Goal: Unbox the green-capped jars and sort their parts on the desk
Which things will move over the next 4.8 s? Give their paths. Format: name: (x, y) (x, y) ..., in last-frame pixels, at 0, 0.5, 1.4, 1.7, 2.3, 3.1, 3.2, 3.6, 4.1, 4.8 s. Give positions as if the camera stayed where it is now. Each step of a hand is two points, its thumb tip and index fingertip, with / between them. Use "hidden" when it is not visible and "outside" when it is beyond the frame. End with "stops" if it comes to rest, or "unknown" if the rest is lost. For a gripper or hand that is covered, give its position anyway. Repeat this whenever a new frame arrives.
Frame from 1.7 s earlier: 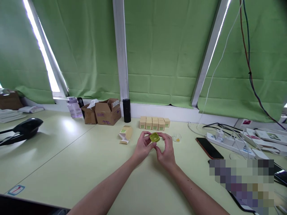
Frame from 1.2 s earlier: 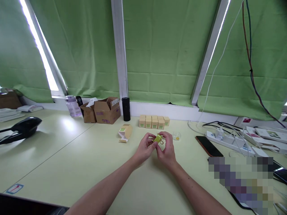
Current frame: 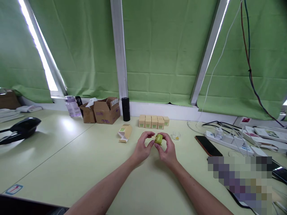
left hand: (154, 140)/(154, 135) (153, 140)/(155, 138) (153, 141)/(154, 142) (153, 141)/(155, 142) (153, 140)/(153, 134) (154, 143)/(157, 135) (154, 143)/(157, 135) (154, 144)/(159, 138) stops
right hand: (156, 143)/(158, 135) (157, 144)/(158, 135) (156, 146)/(156, 137) (156, 146)/(156, 137) (157, 142)/(156, 133) (159, 145)/(156, 137) (160, 144)/(156, 136) (161, 142)/(155, 141) (161, 141)/(157, 143) (160, 141)/(157, 145)

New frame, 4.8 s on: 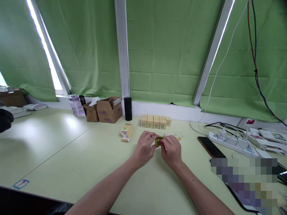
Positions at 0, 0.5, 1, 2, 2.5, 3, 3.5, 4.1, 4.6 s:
green jar cap: (158, 141) (158, 141) (158, 140) (154, 138) (148, 133) (145, 129) (145, 127) (145, 128) (149, 133)
left hand: (156, 143)/(161, 137) (155, 142)/(160, 136) (155, 142)/(159, 136) (152, 140)/(155, 134) (147, 136)/(147, 128) (144, 131)/(144, 130) (144, 128)/(146, 132) (146, 129)/(145, 132) (146, 135)/(148, 138)
right hand: (162, 141)/(160, 145) (161, 141)/(159, 145) (161, 141)/(160, 145) (161, 141)/(159, 144) (167, 135)/(164, 136) (159, 136)/(156, 137) (156, 152)/(154, 154) stops

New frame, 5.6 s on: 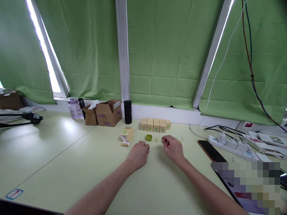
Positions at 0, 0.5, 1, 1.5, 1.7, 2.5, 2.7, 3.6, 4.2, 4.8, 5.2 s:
small tan box with green label: (168, 125) (168, 125) (168, 126) (171, 126) (161, 145) (159, 153) (159, 152) (160, 151) (159, 149) (162, 148) (160, 146)
left hand: (147, 151)/(148, 152) (147, 151)/(148, 152) (147, 151)/(149, 152) (147, 151)/(149, 151) (147, 150)/(149, 151) (150, 149)/(154, 150) (149, 150)/(153, 152) (156, 162)/(154, 146) (159, 157)/(155, 146) (156, 150)/(158, 146) (153, 152)/(160, 148)
right hand: (164, 140)/(162, 141) (174, 127)/(169, 120) (172, 128)/(170, 123) (171, 127)/(173, 119) (161, 147)/(162, 135) (164, 158)/(162, 144) (166, 154)/(164, 145) (169, 150)/(167, 145) (169, 148)/(169, 141) (166, 152)/(168, 142) (166, 154)/(167, 142)

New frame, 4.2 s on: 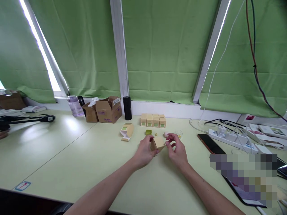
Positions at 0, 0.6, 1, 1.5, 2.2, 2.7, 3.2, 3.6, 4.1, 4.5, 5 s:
left hand: (158, 150)/(154, 141) (155, 144)/(157, 140) (152, 146)/(159, 142) (154, 146)/(160, 141) (155, 146)/(157, 137) (152, 147)/(158, 138) (154, 146)/(157, 132) (154, 146)/(156, 131) (154, 146)/(155, 131) (153, 147)/(156, 132) (155, 148)/(159, 134)
right hand: (167, 142)/(167, 135) (164, 146)/(166, 136) (164, 148)/(165, 136) (164, 149)/(164, 138) (165, 145)/(167, 135) (162, 156)/(151, 152) (168, 145)/(164, 137) (167, 144)/(161, 136) (168, 144)/(162, 140) (165, 147)/(160, 139) (165, 144)/(162, 142)

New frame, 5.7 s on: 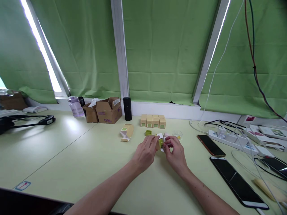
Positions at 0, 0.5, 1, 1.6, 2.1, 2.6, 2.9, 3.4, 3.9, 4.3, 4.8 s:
small tan box with green label: (159, 142) (157, 141) (155, 135) (152, 133) (149, 133) (151, 134) (157, 138) (161, 137) stops
clear jar with green cap: (161, 143) (162, 142) (168, 142) (166, 146) (165, 147) stops
left hand: (155, 148)/(160, 136) (153, 146)/(158, 134) (148, 141)/(151, 128) (152, 139)/(147, 125) (144, 132)/(143, 127) (147, 134)/(151, 133) (150, 135)/(155, 134) (152, 137)/(154, 131) (158, 145)/(159, 134) stops
right hand: (165, 143)/(164, 146) (167, 140)/(166, 142) (174, 136)/(173, 139) (169, 140)/(168, 143) (166, 142)/(165, 144) (162, 144)/(161, 141) (161, 142)/(160, 140) (165, 140)/(164, 139) (165, 140)/(163, 138) (165, 141)/(163, 140) (162, 142)/(164, 141)

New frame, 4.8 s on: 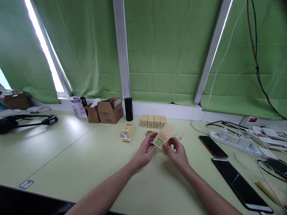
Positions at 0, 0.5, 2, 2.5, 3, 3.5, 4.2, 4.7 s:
left hand: (158, 145)/(159, 135) (158, 145)/(158, 134) (160, 146)/(159, 134) (160, 147)/(158, 133) (159, 153)/(160, 135) (159, 148)/(158, 138) (157, 143)/(157, 136) (159, 145)/(160, 137)
right hand: (164, 143)/(165, 142) (163, 143)/(164, 142) (166, 141)/(165, 139) (165, 142)/(166, 141) (169, 139)/(167, 139) stops

